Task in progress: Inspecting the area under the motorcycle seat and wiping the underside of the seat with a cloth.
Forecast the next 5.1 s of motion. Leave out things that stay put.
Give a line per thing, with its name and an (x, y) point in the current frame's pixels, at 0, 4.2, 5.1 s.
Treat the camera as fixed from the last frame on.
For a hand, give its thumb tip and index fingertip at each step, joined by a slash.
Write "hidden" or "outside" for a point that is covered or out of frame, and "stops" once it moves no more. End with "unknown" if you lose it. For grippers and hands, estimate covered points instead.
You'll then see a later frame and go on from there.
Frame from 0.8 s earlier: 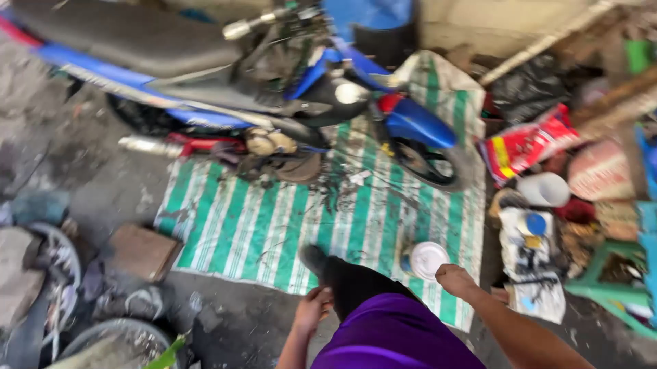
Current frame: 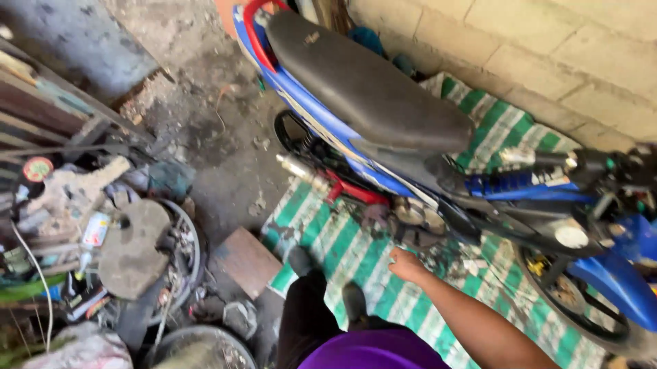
left hand: (274, 326)/(276, 326) (176, 170)/(179, 162) (273, 188)/(276, 193)
right hand: (387, 264)/(388, 254) outside unknown

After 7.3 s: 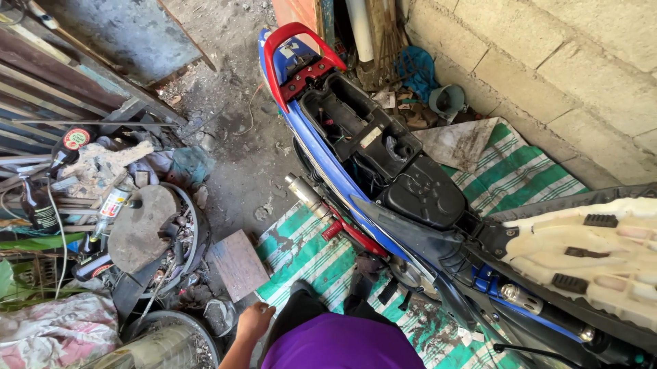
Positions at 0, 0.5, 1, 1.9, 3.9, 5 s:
left hand: (275, 305)/(270, 306) (289, 299)/(285, 297) (344, 313)/(348, 287) (300, 282)/(297, 278) (319, 114)/(310, 94) (295, 112)/(282, 88)

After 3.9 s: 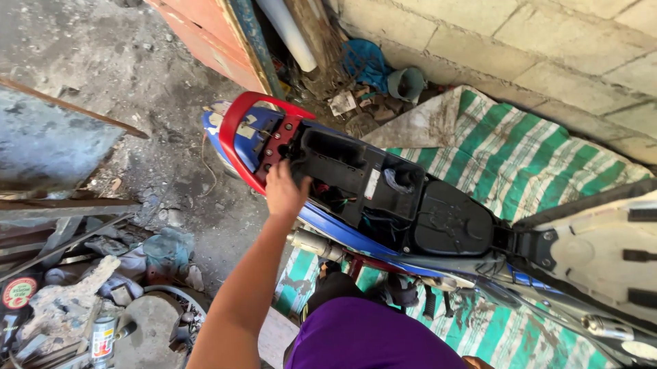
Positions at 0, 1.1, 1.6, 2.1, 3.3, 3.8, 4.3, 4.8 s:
left hand: (310, 182)/(291, 164) (283, 189)/(260, 172) (269, 180)/(256, 177) (311, 317)/(305, 309) outside (361, 193)/(348, 167) (358, 191)/(347, 169) (346, 187)/(343, 179)

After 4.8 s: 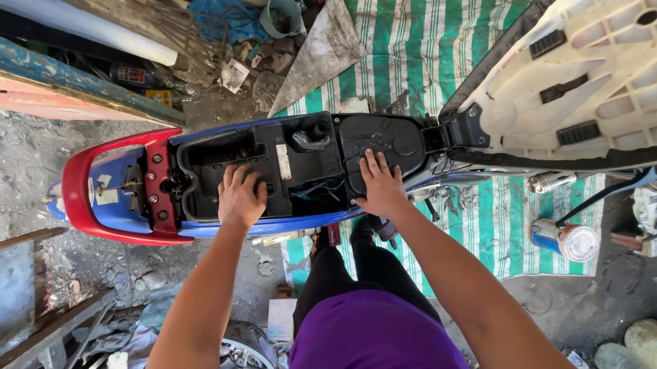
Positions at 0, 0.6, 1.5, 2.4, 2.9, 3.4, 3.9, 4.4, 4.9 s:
thin metal tool: hidden hidden (229, 203) (289, 232) (312, 247) (243, 234) (293, 224) (310, 241) (303, 251)
left hand: (264, 184)/(258, 176) (256, 177)/(256, 175) (186, 201)/(187, 193) (243, 223)/(240, 213) (293, 255)/(265, 227) (236, 226)/(236, 217) (242, 219)/(241, 204) (285, 272)/(259, 250) (275, 271)/(254, 270)
right hand: (358, 201)/(361, 161) (382, 236)/(385, 209) (378, 263)/(383, 253) (339, 258)/(329, 228) (344, 250)/(337, 242) (366, 271)/(369, 253) (343, 251)/(341, 222) (344, 229)/(334, 218) (336, 246)/(327, 235)

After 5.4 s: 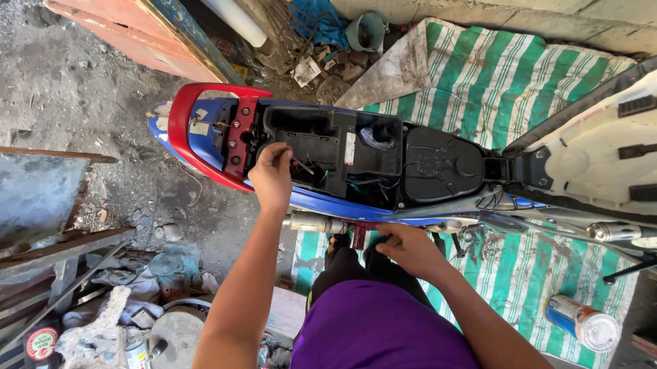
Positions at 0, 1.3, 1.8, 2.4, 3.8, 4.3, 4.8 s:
left hand: (287, 152)/(283, 147) (468, 246)/(473, 241) (387, 279)/(394, 264) (462, 356)/(457, 332) outside unknown
right hand: (380, 251)/(378, 229) (457, 237)/(455, 226) (416, 358)/(412, 354) outside/(446, 362) outside outside outside

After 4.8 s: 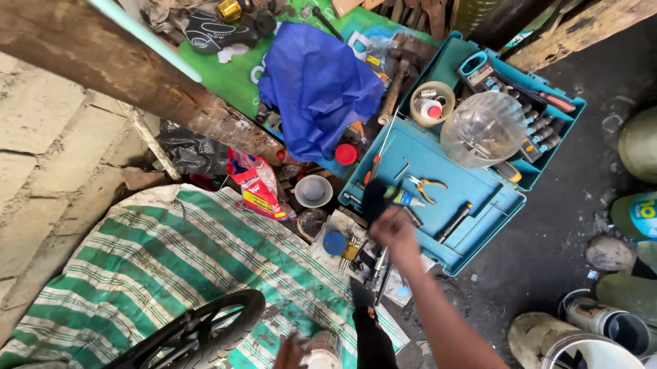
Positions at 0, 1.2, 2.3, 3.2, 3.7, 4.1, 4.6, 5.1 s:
black cloth: (375, 201) outside outside outside outside outside outside outside
right hand: (375, 232)/(382, 225) outside outside outside outside outside outside outside

